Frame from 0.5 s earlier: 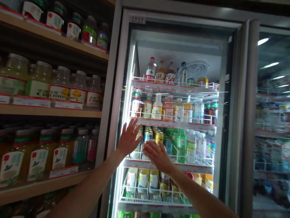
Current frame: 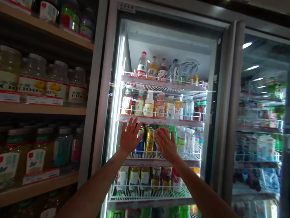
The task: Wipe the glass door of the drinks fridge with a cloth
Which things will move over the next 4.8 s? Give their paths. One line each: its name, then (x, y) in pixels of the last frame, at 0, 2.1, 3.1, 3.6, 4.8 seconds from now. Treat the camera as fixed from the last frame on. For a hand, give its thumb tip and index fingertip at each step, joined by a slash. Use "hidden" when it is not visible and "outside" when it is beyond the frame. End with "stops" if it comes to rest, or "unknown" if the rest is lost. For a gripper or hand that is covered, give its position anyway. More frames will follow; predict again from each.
small crumpled pale cloth: (159, 134) hidden (183, 127) (175, 129) (189, 123)

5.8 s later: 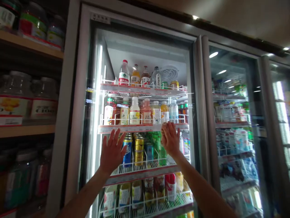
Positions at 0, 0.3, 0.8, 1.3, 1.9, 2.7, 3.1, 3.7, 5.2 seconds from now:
small crumpled pale cloth: (167, 130) (153, 131) (158, 127) (152, 127) (187, 120) (155, 115) (132, 122) (113, 128) (169, 144)
left hand: (128, 146)/(126, 133) (128, 146)/(126, 133) (110, 129)/(104, 116) (110, 131)/(105, 118) (110, 131)/(105, 117) (109, 131)/(105, 118) (109, 131)/(104, 118) (81, 149)/(82, 135) (141, 146)/(140, 135)
right hand: (165, 134)/(165, 125) (156, 135)/(155, 126) (159, 132)/(158, 122) (150, 133)/(148, 124) (182, 120)/(184, 113) (153, 120)/(150, 112) (133, 127)/(128, 119) (112, 139)/(106, 130) (167, 149)/(163, 142)

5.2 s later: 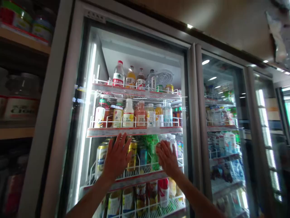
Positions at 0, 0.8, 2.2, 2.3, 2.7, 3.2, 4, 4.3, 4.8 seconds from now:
small crumpled pale cloth: (162, 148) (184, 107) (161, 99) (146, 103) (155, 102) (147, 102) (147, 107) (161, 103) (138, 104)
left hand: (132, 151)/(132, 139) (118, 115)/(114, 103) (106, 104)/(100, 92) (106, 104)/(100, 92) (106, 104)/(99, 92) (106, 105)/(100, 93) (106, 105)/(99, 93) (105, 106)/(99, 95) (104, 115)/(99, 103)
right hand: (160, 152)/(156, 145) (179, 107)/(180, 101) (158, 102)/(157, 95) (149, 107)/(146, 99) (157, 104)/(155, 97) (147, 106)/(146, 99) (148, 111)/(147, 103) (156, 106)/(157, 99) (136, 109)/(135, 100)

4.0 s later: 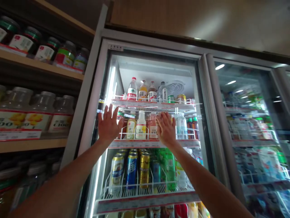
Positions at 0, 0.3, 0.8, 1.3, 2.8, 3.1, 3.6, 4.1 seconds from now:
small crumpled pale cloth: (161, 119) (174, 115) (152, 116) (153, 119) (172, 127) (149, 129) (144, 123) (136, 119)
left hand: (123, 118)/(118, 108) (123, 120)/(118, 109) (121, 128)/(118, 116) (121, 128)/(118, 117) (120, 133)/(117, 121) (119, 134)/(116, 122) (118, 137)/(116, 124) (111, 147)/(113, 134)
right hand: (162, 123)/(160, 115) (170, 118)/(171, 110) (150, 122)/(149, 113) (153, 123)/(152, 115) (168, 132)/(167, 123) (151, 135)/(149, 126) (144, 128)/(142, 118) (131, 125)/(129, 116)

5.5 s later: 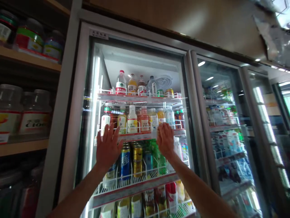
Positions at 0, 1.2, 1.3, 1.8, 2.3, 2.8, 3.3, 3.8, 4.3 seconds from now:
small crumpled pale cloth: (162, 129) (186, 122) (178, 122) (149, 123) (140, 130) (143, 130) (150, 128) (168, 130) (174, 136)
right hand: (162, 135)/(161, 125) (182, 123)/(185, 115) (175, 124)/(177, 116) (149, 129)/(147, 120) (142, 138)/(138, 129) (143, 138)/(140, 128) (148, 134)/(146, 125) (165, 134)/(164, 125) (169, 140)/(169, 131)

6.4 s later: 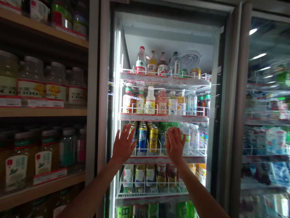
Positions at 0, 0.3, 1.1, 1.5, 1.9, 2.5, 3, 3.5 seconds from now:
small crumpled pale cloth: (171, 134) (148, 140) (140, 143) (131, 142) (124, 136) (119, 166) (147, 166) (163, 159)
left hand: (135, 139)/(135, 127) (134, 141)/(133, 129) (127, 149)/(129, 137) (115, 161)/(116, 148) (109, 162)/(108, 148) (99, 166)/(98, 151) (127, 164)/(128, 150) (151, 153)/(152, 141)
right hand: (166, 138)/(166, 129) (151, 145)/(148, 137) (139, 152)/(134, 145) (130, 152)/(124, 144) (125, 149)/(118, 142) (121, 172)/(110, 169) (148, 170)/(140, 163) (161, 162)/(156, 154)

